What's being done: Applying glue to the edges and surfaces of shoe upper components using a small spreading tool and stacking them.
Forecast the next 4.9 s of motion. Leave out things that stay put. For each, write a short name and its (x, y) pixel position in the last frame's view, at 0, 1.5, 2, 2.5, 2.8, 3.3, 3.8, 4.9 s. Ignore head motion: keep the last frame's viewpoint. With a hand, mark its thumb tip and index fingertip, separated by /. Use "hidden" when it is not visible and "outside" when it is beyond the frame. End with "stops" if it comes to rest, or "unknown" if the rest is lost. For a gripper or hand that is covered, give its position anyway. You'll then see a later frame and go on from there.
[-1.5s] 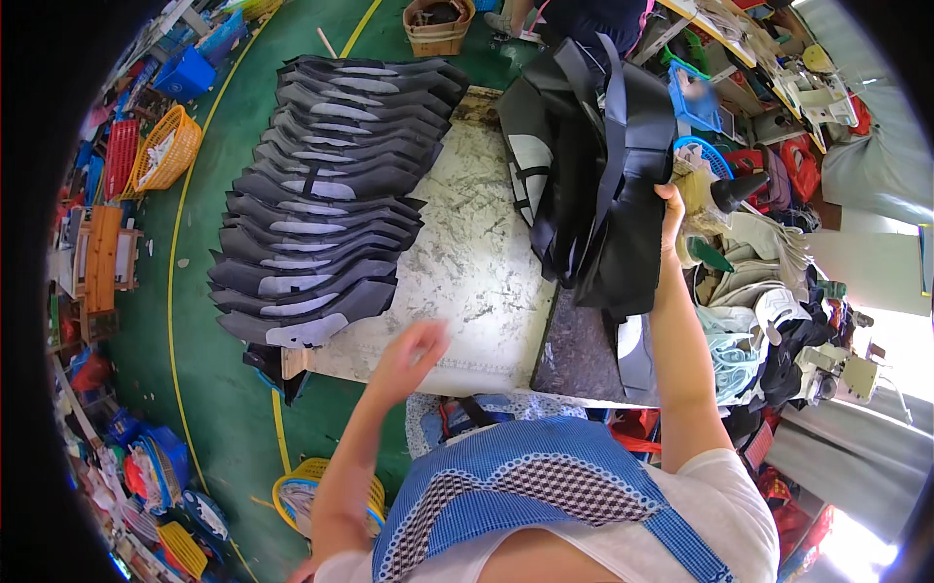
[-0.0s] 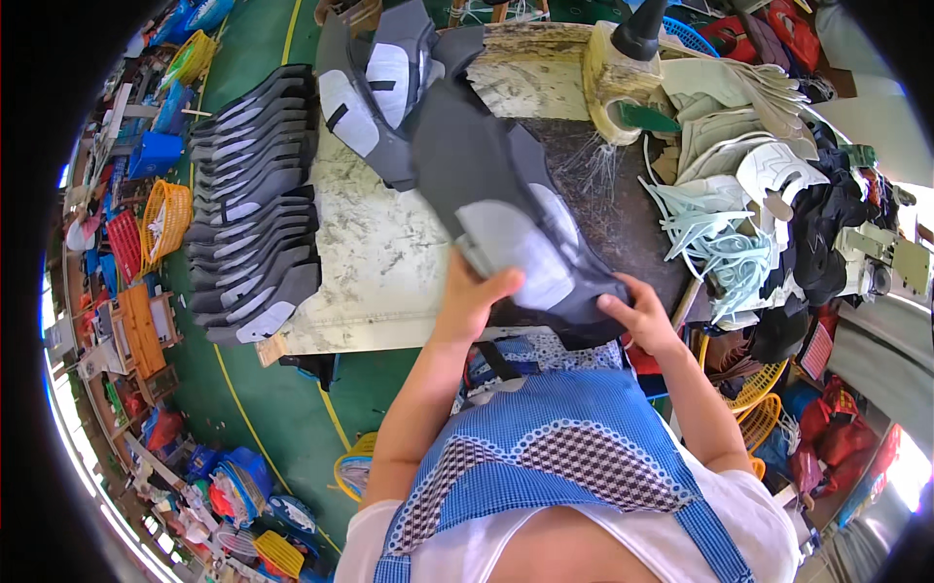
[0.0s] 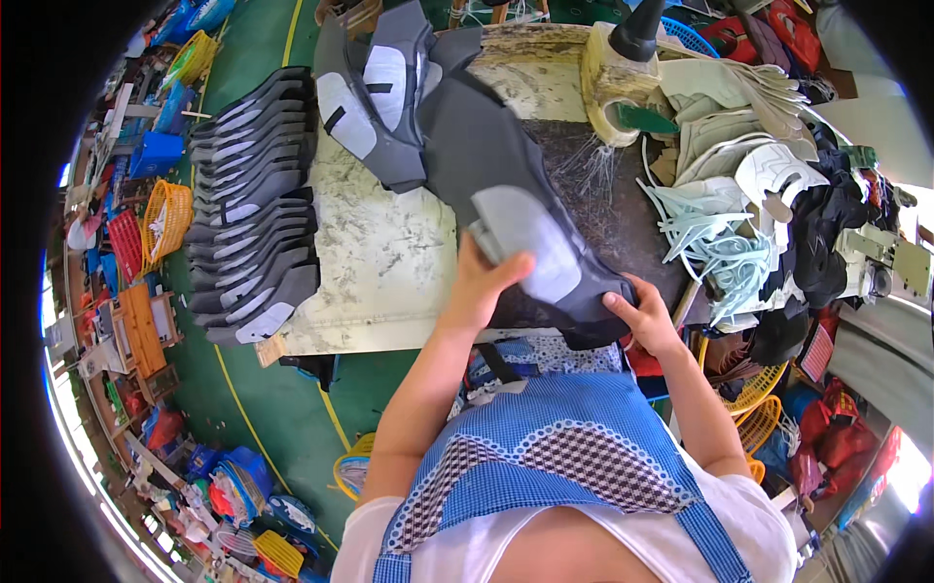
bunch of grey shoe uppers: (511, 216) (569, 96) (570, 161) (569, 222) (569, 222) hidden hidden hidden
bunch of grey shoe uppers: (390, 80) (405, 100) (426, 90) (392, 207) (495, 213) (561, 207) (570, 186) (570, 186)
bunch of grey shoe uppers: hidden hidden hidden (441, 80) (441, 80) (441, 80) (452, 82) (438, 199)
grey shoe upper with light patch: (347, 117) (347, 117) (347, 117) (347, 117) (347, 117) (347, 117) (401, 106) (316, 245)
left hand: (522, 253)/(500, 213) (384, 125)/(381, 110) (402, 124)/(401, 102) (413, 231)/(436, 215) (509, 252)/(491, 202) (548, 203)/(519, 180) (392, 109)/(404, 116) (325, 249)/(369, 217)
right hand: (597, 300)/(595, 286) (507, 51)/(453, 50) (404, 103)/(459, 63) (427, 288)/(450, 178) (579, 315)/(580, 293) (570, 260)/(591, 201) (454, 122)/(480, 90) (456, 180)/(429, 182)

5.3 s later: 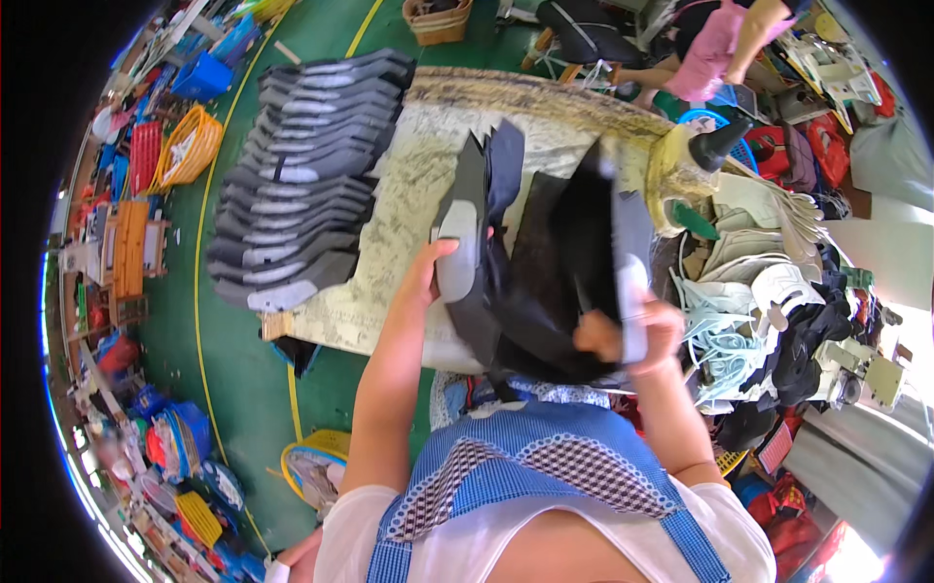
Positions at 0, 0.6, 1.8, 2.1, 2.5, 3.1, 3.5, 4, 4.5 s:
wooden-handled hammer: hidden hidden hidden hidden (465, 195) (469, 192) (507, 145) (533, 143) (533, 143)
black shoe upper piece: hidden hidden (455, 229) (465, 226) (502, 196) (355, 250) (356, 240) (390, 200) (452, 240)
grey shoe upper with light patch: (461, 251) (499, 254) (374, 326) (351, 299) (358, 252) (344, 293) (359, 284) (394, 256) (408, 251)
left hand: (451, 244)/(478, 228) (480, 261)/(470, 232) (376, 337)/(372, 316) (343, 310)/(341, 292) (357, 261)/(354, 240) (353, 293)/(359, 282) (363, 285)/(370, 268) (393, 263)/(421, 244) (403, 265)/(414, 235)
right hand: (645, 316)/(609, 288) (518, 280)/(541, 220) (449, 314)/(490, 245) (475, 239)/(495, 225) (529, 213)/(537, 198) (479, 205)/(468, 184) (488, 158)/(489, 130) (422, 284)/(434, 243) (488, 240)/(462, 231)

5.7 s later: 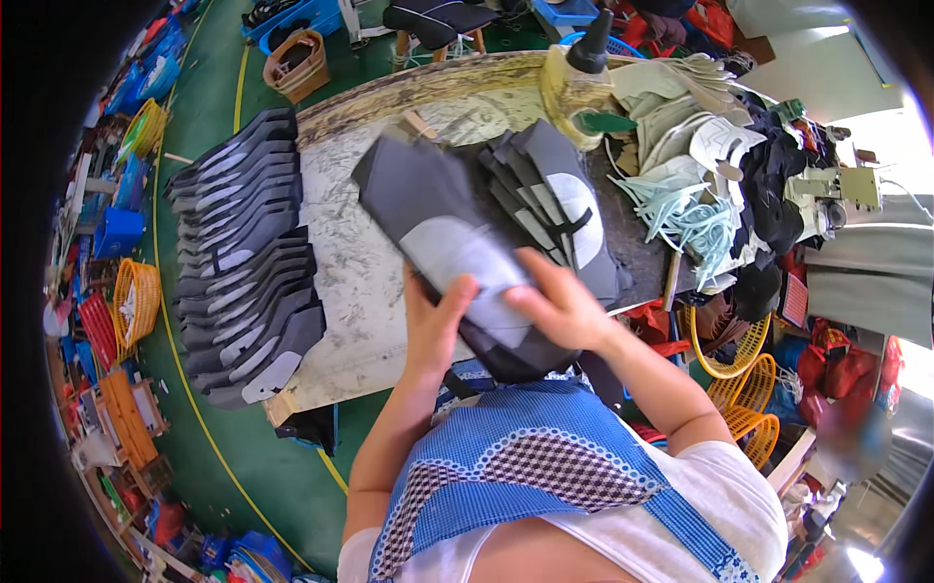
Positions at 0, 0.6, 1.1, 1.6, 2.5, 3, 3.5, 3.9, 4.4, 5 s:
green glue spreader: (606, 124) (606, 124) (608, 121) (565, 118) (615, 214) (645, 192) (671, 173) (595, 123) (560, 126) (640, 236)
grey shoe upper with light patch: (464, 265) (542, 221) (552, 220) (552, 226) (549, 213) (466, 243) (386, 161) stops
left hand: (474, 277)/(436, 238) (546, 209)/(512, 186) (553, 202)/(526, 192) (551, 210)/(530, 197) (539, 179)/(539, 174) (426, 207)/(437, 184) (374, 183)/(349, 189) (555, 211)/(517, 183) (551, 212)/(525, 196) (554, 198)/(535, 169)
right hand: (511, 296)/(514, 250) (595, 206)/(600, 182) (621, 112)/(619, 113) (568, 118)/(576, 125) (625, 221)/(630, 209) (629, 221)/(582, 196) (681, 140)/(663, 137) (609, 114)/(604, 121) (565, 122)/(571, 129) (639, 228)/(640, 228)

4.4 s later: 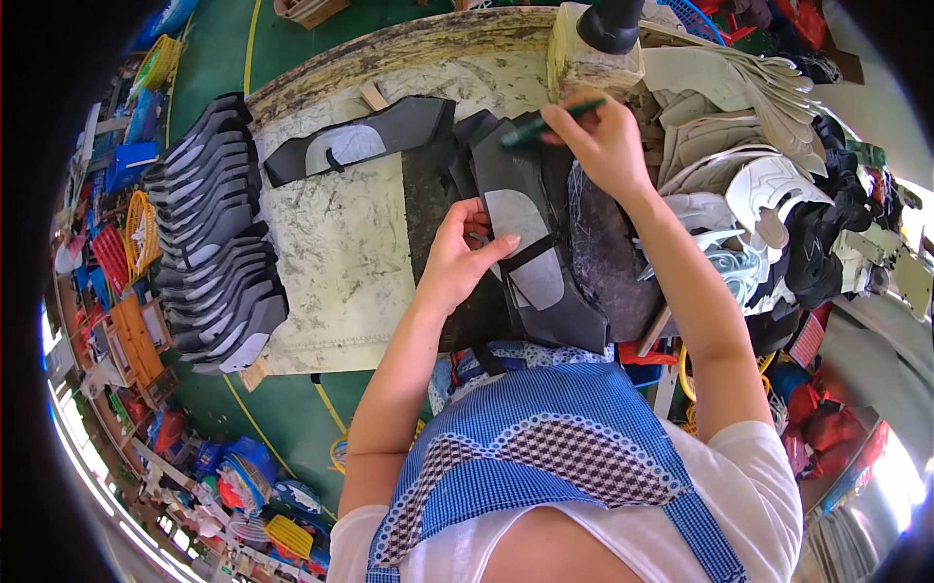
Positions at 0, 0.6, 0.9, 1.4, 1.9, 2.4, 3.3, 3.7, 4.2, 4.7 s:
green glue spreader: (546, 124) (621, 283) (567, 286) (584, 238) (494, 118) (656, 77) (573, 153) (600, 303) (573, 312) hidden
grey shoe upper with light patch: (525, 245) (515, 245) (515, 236) (352, 291) (343, 161) stops
grey shoe upper with light patch: hidden hidden hidden (539, 241) (539, 241) (539, 241) (519, 251) (512, 247) (531, 241) (468, 271)
left hand: (511, 239)/(490, 206) (508, 234)/(491, 190) (484, 206)/(497, 197) (309, 265)/(322, 229) (307, 173)/(273, 190) (459, 194)/(441, 165) (509, 235)/(488, 195) (501, 228)/(479, 197) (524, 221)/(524, 202) (428, 245)/(449, 216)
right hand: (552, 120)/(562, 128) (624, 276)/(626, 273) (569, 302)/(577, 280) (549, 272)/(534, 236) (429, 114)/(448, 98) (670, 59)/(669, 71) (585, 150)/(588, 159) (611, 308)/(611, 302) (572, 326)/(584, 312) (581, 272)/(549, 243)

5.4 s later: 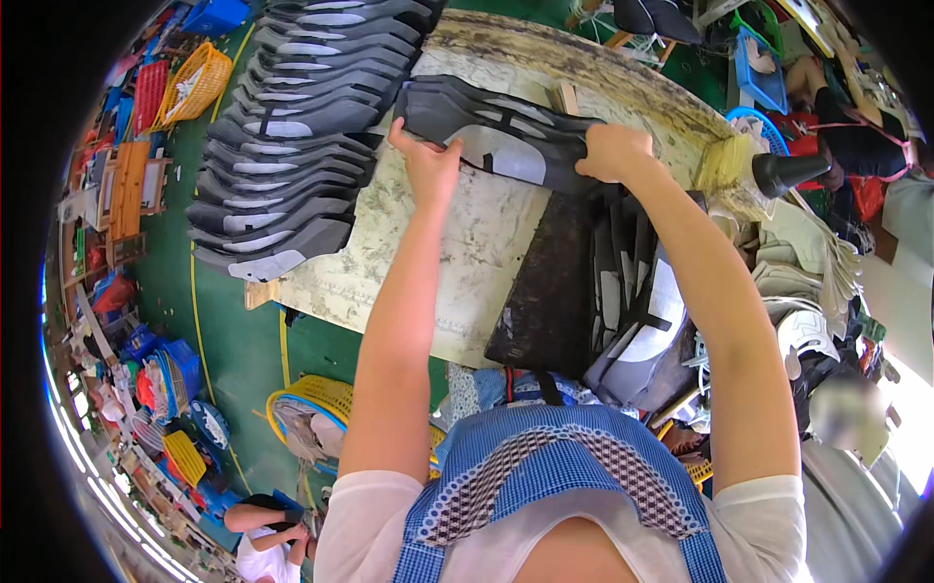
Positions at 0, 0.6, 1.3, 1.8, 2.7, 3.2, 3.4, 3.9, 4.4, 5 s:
green glue spreader: hidden (736, 235) (685, 278) (667, 378) (640, 305) (724, 220) (751, 190) (740, 243) (676, 288) (671, 381)
grey shoe upper with light patch: (657, 313) (657, 311) (626, 307) (654, 320) (475, 256) (501, 172) (490, 172) stops
grey shoe upper with light patch: hidden hidden hidden hidden (643, 325) (643, 325) (643, 325) (623, 306) (618, 304) (643, 318)
left hand: (457, 142)/(403, 126) (647, 285)/(636, 240) (617, 288)/(609, 264) (648, 291)/(656, 258) (404, 218)/(425, 187) (442, 147)/(394, 128) (432, 160)/(400, 142) (630, 290)/(618, 245) (614, 284)/(608, 265) (643, 272)/(644, 267)
right hand: (593, 166)/(606, 156) (744, 232)/(741, 236) (699, 280)/(695, 285) (672, 373)/(671, 372) (609, 322)/(618, 292) (591, 168)/(603, 154) (741, 182)/(748, 183) (755, 241)/(740, 252) (696, 290)/(687, 294) (676, 375)/(673, 374)

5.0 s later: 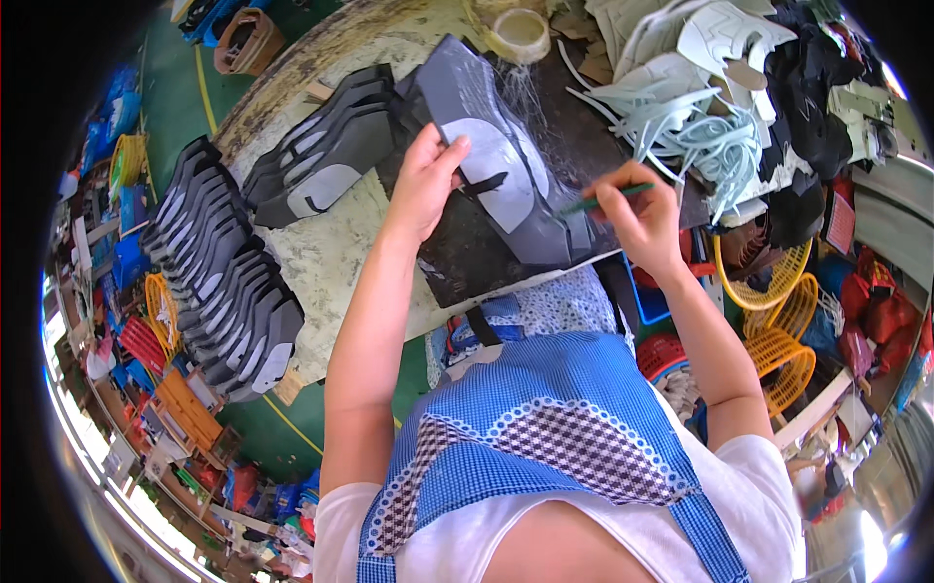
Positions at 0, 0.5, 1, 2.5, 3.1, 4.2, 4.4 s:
green glue spreader: (595, 201) hidden hidden (503, 107) (604, 169) hidden hidden
grey shoe upper with light patch: (493, 172) (450, 189) (325, 209) (325, 200) stops
grey shoe upper with light patch: hidden (534, 192) (534, 192) (495, 177) (496, 169) (320, 237) (336, 209)
left hand: (465, 136)/(469, 130) (391, 176)/(402, 154) (301, 246)/(290, 254) (476, 166)/(442, 141) (474, 149)/(469, 135) (302, 260)/(283, 269) (313, 223)/(282, 245)
right hand: (592, 191)/(596, 192) (550, 175)/(536, 152) (393, 152)/(407, 131) (515, 85)/(523, 96) (604, 166)/(602, 164) (386, 159)/(403, 140) (390, 141)/(394, 123)

